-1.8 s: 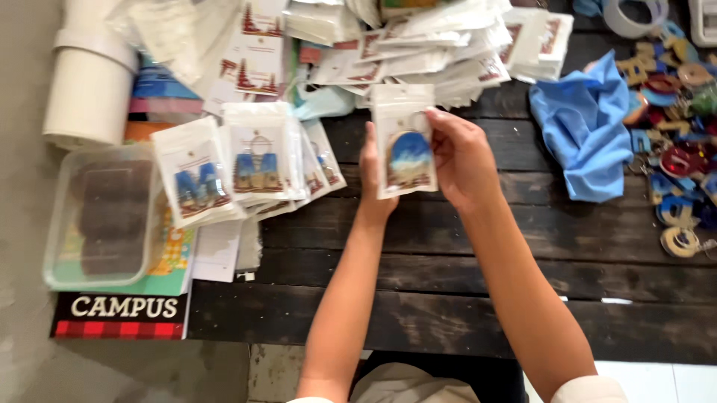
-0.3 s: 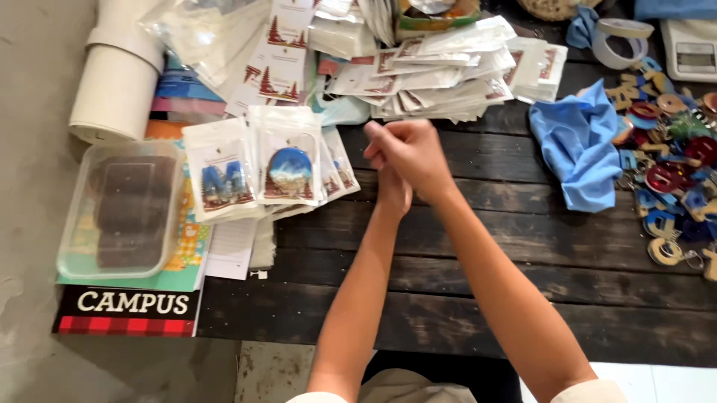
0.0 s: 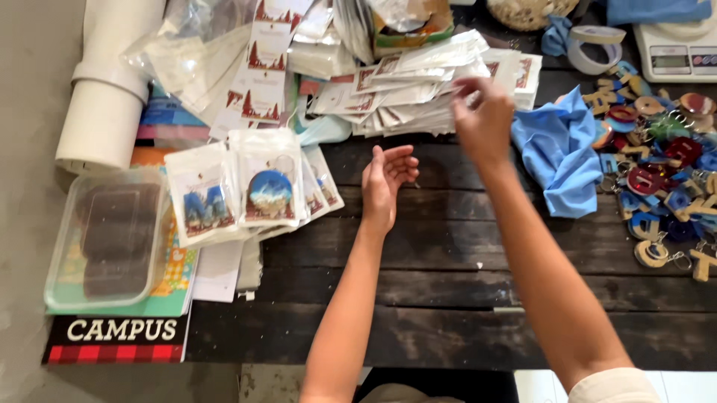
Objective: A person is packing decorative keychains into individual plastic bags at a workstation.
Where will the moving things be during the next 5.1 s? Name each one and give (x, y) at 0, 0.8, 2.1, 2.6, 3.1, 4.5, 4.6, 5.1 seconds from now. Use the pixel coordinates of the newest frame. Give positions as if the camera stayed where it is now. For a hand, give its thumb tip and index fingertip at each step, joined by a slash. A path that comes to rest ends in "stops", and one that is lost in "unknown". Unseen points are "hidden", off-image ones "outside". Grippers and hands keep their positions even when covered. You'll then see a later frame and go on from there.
white printed plastic bag: hidden (503, 98) (454, 198) (462, 201) (461, 193) (467, 204) (468, 203) (447, 174)
left hand: (375, 147)/(409, 147) (399, 152)/(419, 155) (449, 159)/(487, 182) (460, 168)/(486, 174) (448, 158)/(489, 176) (477, 172)/(490, 189) (481, 171)/(494, 187) (415, 144)/(455, 146)
right hand: (445, 96)/(445, 88) (549, 66)/(555, 90) (476, 172)/(474, 163) (481, 171)/(478, 164) (483, 166)/(481, 167) (531, 152)/(469, 190) (527, 154)/(465, 190) (552, 147)/(502, 151)

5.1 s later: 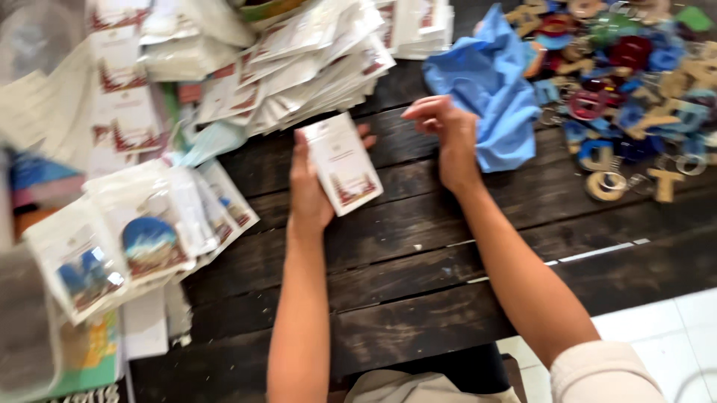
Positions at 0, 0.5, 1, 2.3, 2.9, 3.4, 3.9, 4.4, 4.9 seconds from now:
red letter D keychain: (587, 104) (587, 104) (587, 98) (384, 168) (378, 153) (379, 147) (380, 141) stops
blue cloth: (487, 90) (487, 90) (487, 90) (478, 76) (449, 92) (399, 130) (393, 148) (393, 150) (412, 138)
left hand: (303, 136)/(358, 121) (328, 140)/(296, 115) (314, 145)/(301, 141) (367, 151)/(397, 134) (365, 154)/(385, 129) (374, 146)/(374, 132) (377, 152)/(379, 136) (371, 146)/(370, 131) (363, 140)/(363, 127)
right hand: (454, 98)/(408, 114) (474, 89)/(459, 99) (577, 114)/(592, 90) (438, 125)/(443, 113) (477, 104)/(467, 97) (393, 140)/(400, 133) (387, 156)/(389, 135) (375, 171)/(382, 154) (418, 124)/(421, 120)

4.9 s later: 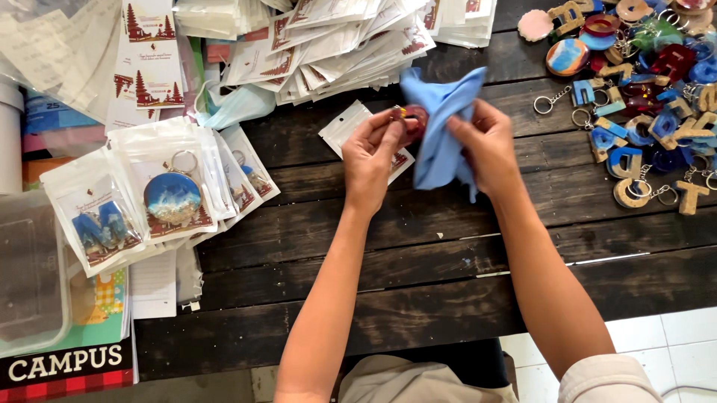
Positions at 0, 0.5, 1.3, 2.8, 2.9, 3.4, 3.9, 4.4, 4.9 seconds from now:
red letter D keychain: (412, 121) (411, 121) (413, 120) hidden hidden (404, 121) (402, 117) (376, 109) (412, 147)
blue cloth: (443, 125) (431, 140) (436, 136) (421, 128) (419, 126) (426, 127) (430, 128) (502, 100) (513, 103)
left hand: (398, 121)/(398, 108) (402, 127)/(403, 113) (411, 132)/(402, 101) (405, 132)/(404, 111) (397, 130)/(396, 113) (402, 131)/(402, 113) (393, 125)/(393, 107) (363, 115)/(358, 98) (406, 132)/(408, 119)
right hand: (454, 111)/(456, 108) (416, 153)/(427, 127) (439, 128)/(439, 119) (423, 133)/(429, 145) (412, 142)/(424, 152) (429, 127)/(438, 139) (435, 125)/(441, 136) (537, 89)/(559, 69) (417, 148)/(408, 118)

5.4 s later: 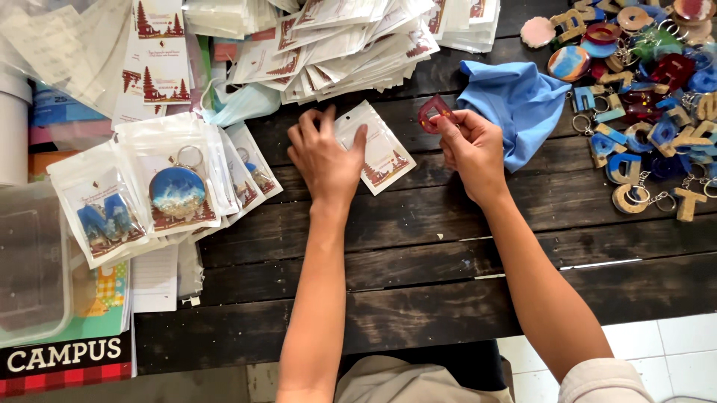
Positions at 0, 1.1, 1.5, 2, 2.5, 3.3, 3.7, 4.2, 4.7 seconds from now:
white printed plastic bag: (373, 147) (389, 166) (405, 152) (411, 163) (404, 167) (400, 170) (390, 195) (380, 215) (379, 208)
red letter D keychain: (435, 114) (428, 116) (422, 121) (428, 120) (442, 109) (439, 111) (459, 125) (427, 160) (419, 174)
left hand: (361, 128)/(329, 107) (385, 145)/(384, 104) (376, 118)/(377, 104) (366, 125)/(403, 123) (375, 157)/(419, 115) (382, 160)/(415, 122) (393, 164)/(433, 150) (385, 172)/(442, 164) (393, 162)/(445, 165)
right hand: (443, 116)/(436, 119) (434, 121)/(430, 116) (427, 129)/(424, 122) (438, 128)/(431, 119) (458, 110)/(444, 110) (458, 112)/(449, 106) (489, 105)/(491, 89) (437, 152)/(436, 134) (431, 161)/(421, 149)

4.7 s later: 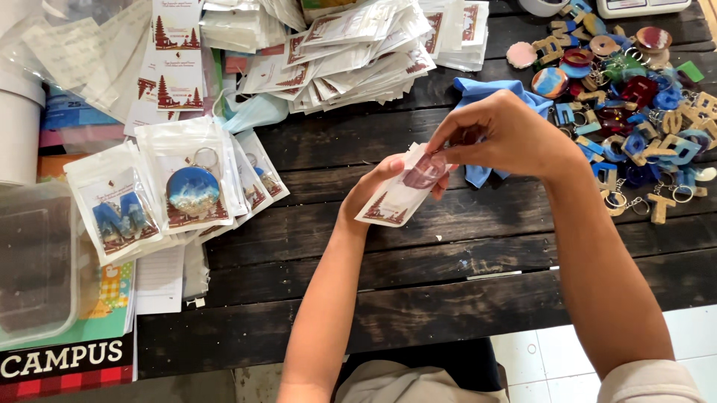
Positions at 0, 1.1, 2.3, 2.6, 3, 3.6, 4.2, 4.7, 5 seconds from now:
white printed plastic bag: (403, 187) (401, 189) (397, 187) (396, 189) (396, 192) (397, 160) (400, 153) stops
red letter D keychain: (425, 171) (405, 193) (395, 202) (391, 206) (390, 209) (400, 179) (407, 171) stops
left hand: (400, 161)/(446, 166) (400, 157)/(442, 162) (394, 153)/(435, 136) (393, 157)/(433, 139) (390, 158)/(436, 139) (376, 123)/(431, 128) (392, 130)/(396, 132) (378, 133)/(393, 139) (365, 127)/(390, 139)
right hand: (436, 159)/(427, 148) (441, 156)/(415, 187) (414, 135)/(416, 169) (404, 155)/(397, 174) (399, 164)/(408, 188) (455, 108)/(447, 97) (404, 129)/(406, 132) (412, 123)/(412, 141) (436, 112)/(415, 138)

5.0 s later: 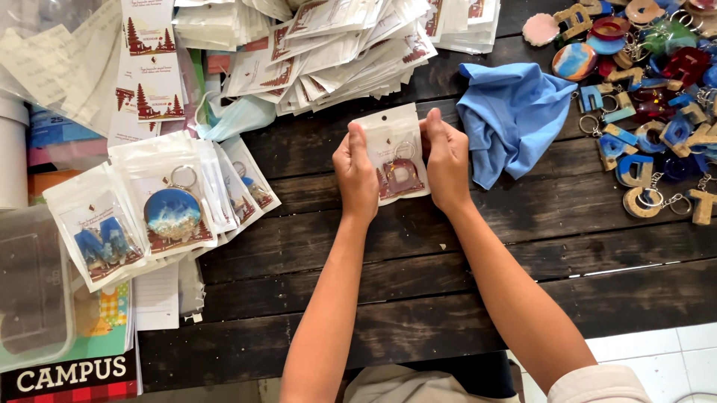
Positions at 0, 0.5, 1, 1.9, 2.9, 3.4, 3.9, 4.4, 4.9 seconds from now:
white printed plastic bag: (392, 154) (387, 139) (274, 167) (257, 149) (279, 164) stops
red letter D keychain: (400, 176) (393, 161) (275, 190) (266, 166) (286, 181) stops
white printed plastic bag: hidden hidden (329, 16) (329, 16) (329, 16) (329, 16) (337, 7) outside (405, 164)
left hand: (354, 129)/(383, 141) (312, 120)/(349, 114) (337, 142)/(362, 111) (402, 152)/(391, 140) (429, 146)/(421, 145) (414, 160)/(410, 164) (414, 149)/(414, 150) (414, 149)/(414, 150) (318, 122)/(326, 114)
right hand: (432, 110)/(411, 139) (404, 134)/(403, 137) (302, 155)/(306, 158) (279, 132)/(284, 128) (298, 148)/(306, 147) (300, 89)/(313, 92) (349, 29)/(350, 12) outside (456, 155)/(445, 151)

